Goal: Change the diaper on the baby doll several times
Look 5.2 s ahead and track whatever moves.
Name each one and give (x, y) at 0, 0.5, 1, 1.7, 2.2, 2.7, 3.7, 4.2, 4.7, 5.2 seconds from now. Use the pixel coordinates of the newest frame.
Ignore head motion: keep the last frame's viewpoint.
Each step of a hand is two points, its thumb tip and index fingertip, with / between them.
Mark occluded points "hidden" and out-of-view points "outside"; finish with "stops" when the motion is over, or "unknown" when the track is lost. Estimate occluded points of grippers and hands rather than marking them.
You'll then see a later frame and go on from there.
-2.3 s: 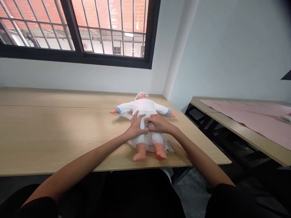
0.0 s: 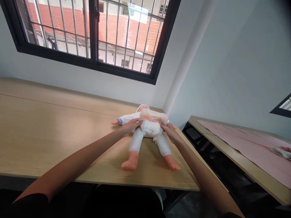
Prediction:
white diaper with printed waistband: (151, 124) (149, 124) (148, 126) (148, 127) (147, 127) (146, 128) (145, 127) stops
right hand: (159, 122)/(156, 124) (154, 118)/(155, 121) (155, 121)/(154, 122) (155, 121)/(154, 122) (153, 121)/(155, 125) (156, 121)/(157, 124) (155, 129)/(155, 126) (162, 131)/(161, 129) (161, 125)/(161, 120) (163, 124)/(163, 120)

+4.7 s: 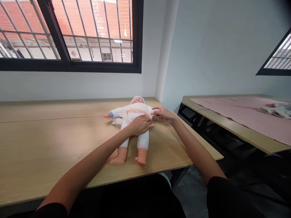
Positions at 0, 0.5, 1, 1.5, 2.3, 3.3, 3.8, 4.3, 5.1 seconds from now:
left hand: (153, 125)/(150, 128) (151, 117)/(150, 116) (161, 124)/(151, 123) (158, 128)/(151, 123) (161, 137)/(157, 136) (144, 115)/(146, 114) unknown
right hand: (152, 114)/(152, 109) (155, 113)/(154, 108) (153, 114)/(152, 110) (152, 114)/(152, 110) (145, 111)/(146, 110) (153, 105)/(151, 108) (141, 129)/(134, 120) (149, 121)/(145, 117) (139, 121)/(138, 121)

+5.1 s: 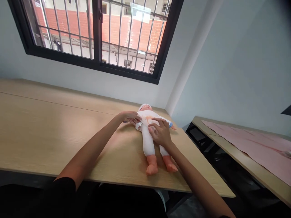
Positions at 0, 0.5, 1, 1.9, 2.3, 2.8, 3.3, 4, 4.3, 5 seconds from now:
right hand: (150, 128)/(149, 128) (142, 135)/(138, 130) (143, 133)/(140, 124) (146, 129)/(146, 119) (142, 132)/(140, 130) (143, 132)/(140, 133) (141, 133)/(139, 134) (160, 120)/(157, 118) (162, 121)/(159, 119) (159, 122)/(157, 120)

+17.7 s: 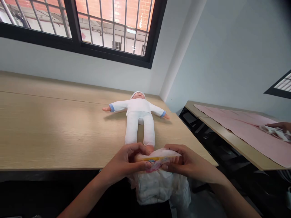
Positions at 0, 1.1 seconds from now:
white diaper with printed waistband: (159, 177) (173, 140)
left hand: (154, 165)/(150, 158) (137, 147)/(130, 128)
right hand: (162, 169)/(157, 163) (185, 154)/(182, 150)

